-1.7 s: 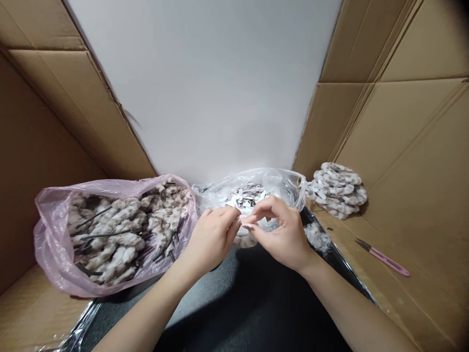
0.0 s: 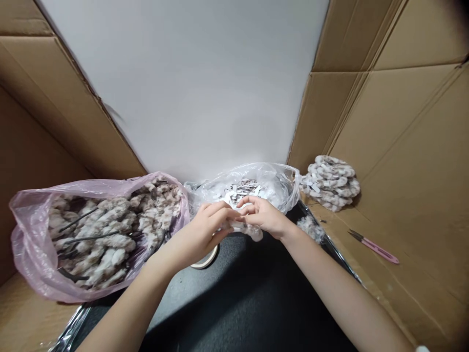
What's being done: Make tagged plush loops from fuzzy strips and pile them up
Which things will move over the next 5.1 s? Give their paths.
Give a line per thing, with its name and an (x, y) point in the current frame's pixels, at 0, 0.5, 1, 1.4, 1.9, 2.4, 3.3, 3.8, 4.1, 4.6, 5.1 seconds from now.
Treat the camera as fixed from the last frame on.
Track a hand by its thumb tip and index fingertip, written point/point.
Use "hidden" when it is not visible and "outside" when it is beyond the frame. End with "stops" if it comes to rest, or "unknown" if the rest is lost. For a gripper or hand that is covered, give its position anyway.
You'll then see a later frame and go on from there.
fuzzy plush loop with white tag: (248, 229) (243, 233) (241, 234) (237, 226) (242, 233) (240, 233) (223, 245) (287, 285) (307, 341) (277, 253) (261, 244)
pink thread snips: (374, 247) (374, 247) (374, 247) (374, 247) (374, 247) (374, 247) (374, 247) (375, 244) (376, 242) (334, 234) (294, 245)
left hand: (231, 226)/(241, 219) (227, 223)/(230, 223) (230, 223)/(233, 224) (228, 217)/(228, 218) (231, 222)/(232, 224) (237, 222)/(227, 238) (231, 225)/(229, 250) (276, 258)/(281, 282) (294, 309)/(292, 340) (297, 266)/(287, 273) (278, 259)/(283, 248)
right hand: (236, 222)/(239, 209) (237, 219)/(240, 208) (237, 219)/(241, 206) (236, 211)/(244, 202) (237, 215)/(245, 204) (238, 216)/(241, 216) (238, 232)/(228, 244) (350, 225)/(349, 221) (367, 242)/(366, 241) (339, 234)/(331, 245) (296, 251)/(289, 253)

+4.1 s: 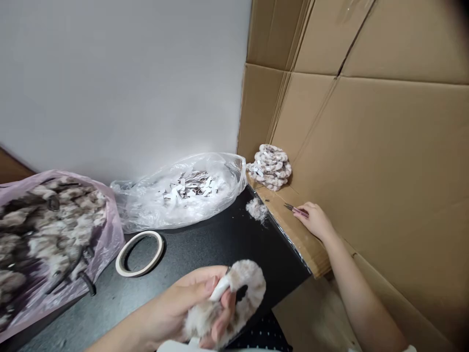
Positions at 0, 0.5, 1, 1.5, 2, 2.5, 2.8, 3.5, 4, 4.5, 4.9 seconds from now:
fuzzy plush loop with white tag: (231, 301) (222, 238) (210, 234) (210, 238) stops
pink thread snips: (299, 210) (266, 212) (239, 229) (239, 238) (238, 242) (237, 245) stops
left hand: (219, 280)/(222, 306) (239, 244)/(231, 253) (226, 244)/(231, 233) (227, 246)/(230, 232) (228, 248)/(231, 234) (229, 250)/(232, 237) stops
right hand: (295, 212)/(295, 211) (271, 210)/(267, 219) (240, 232)/(235, 235) (237, 240)/(239, 242) (236, 243)/(241, 248) (234, 246)/(242, 251) (234, 249)/(247, 253) stops

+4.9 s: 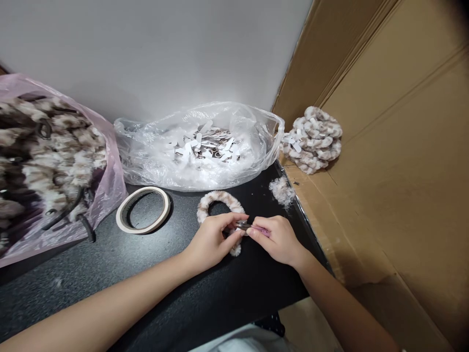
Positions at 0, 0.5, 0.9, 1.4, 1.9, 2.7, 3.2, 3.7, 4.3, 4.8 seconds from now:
fuzzy plush loop with white tag: (221, 212) (219, 212) (219, 212) (219, 213) (218, 213) (162, 200) hidden (310, 146) (359, 84) (357, 57)
pink thread snips: (254, 228) (254, 229) (254, 229) (254, 229) (270, 215) (245, 227) hidden hidden (321, 190) (328, 194)
left hand: (241, 231)/(248, 220) (241, 231)/(247, 221) (240, 232)/(247, 221) (242, 231)/(248, 221) (243, 229)/(247, 217) (171, 167)/(184, 161) (192, 183)/(204, 174) (155, 162)/(166, 153) (166, 168)/(175, 162) (151, 159)/(162, 159)
right hand: (248, 230)/(265, 239) (249, 230)/(264, 241) (249, 231)/(263, 241) (249, 229)/(263, 241) (260, 218)/(273, 226) (253, 223)/(242, 226) (236, 192)/(255, 197) unknown

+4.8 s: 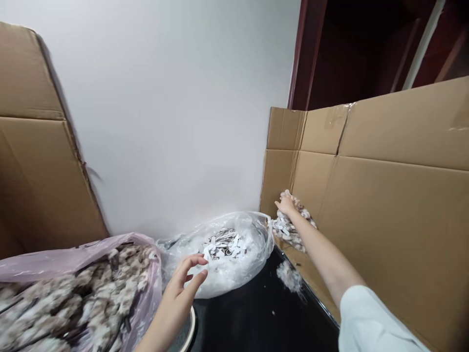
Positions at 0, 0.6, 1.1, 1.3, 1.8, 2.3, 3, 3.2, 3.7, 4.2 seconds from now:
fuzzy plush loop with white tag: (287, 200) (216, 274) (218, 283) (218, 280) (218, 278) (219, 278) (239, 261) (280, 230) (289, 219) hidden
left hand: (204, 268)/(205, 266) (221, 271)/(225, 281) (213, 280)/(212, 296) (215, 281)/(216, 282) (213, 281)/(211, 273) (213, 278)/(211, 274) (211, 278)/(210, 273) (203, 272)/(203, 268) (158, 262)/(158, 260) (113, 303)/(100, 311)
right hand: (274, 195)/(276, 192) (230, 242)/(232, 245) (219, 282)/(218, 280) (224, 277)/(222, 276) (220, 281)/(218, 275) (225, 270)/(223, 266) (250, 246)/(247, 251) (289, 211)/(287, 214) (295, 217)/(297, 216) unknown

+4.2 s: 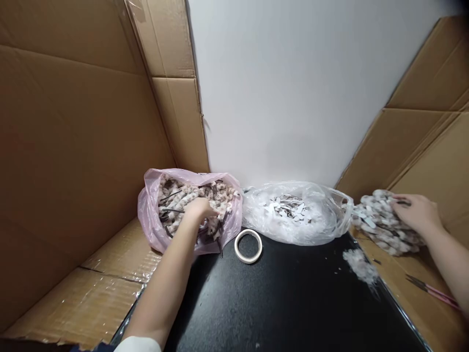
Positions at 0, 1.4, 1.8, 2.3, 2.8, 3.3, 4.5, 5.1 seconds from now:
fuzzy white and brown strip: hidden (262, 211) (261, 219) (274, 207) (285, 202) (294, 202) (263, 202) (257, 202)
left hand: (216, 209)/(209, 210) (266, 194)/(264, 201) (257, 192)/(260, 204) (238, 185)/(240, 194) (227, 180)/(228, 188) (231, 184)/(233, 189) (184, 164)/(184, 173) (186, 170)/(182, 178)

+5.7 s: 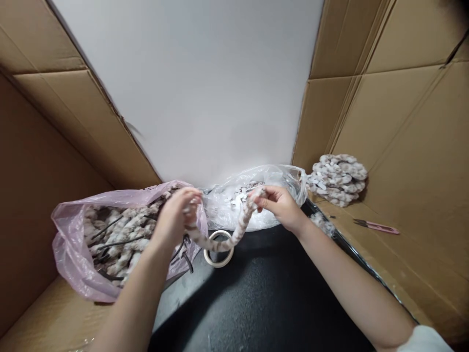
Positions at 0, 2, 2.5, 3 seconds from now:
fuzzy white and brown strip: (224, 244) (214, 199) (203, 199) (170, 316)
left hand: (193, 201)/(187, 198) (120, 198)/(118, 210) (90, 206)/(82, 223) unknown
right hand: (252, 199)/(252, 200) (282, 187)/(283, 184) (281, 191)/(282, 186) (223, 248)/(219, 245)

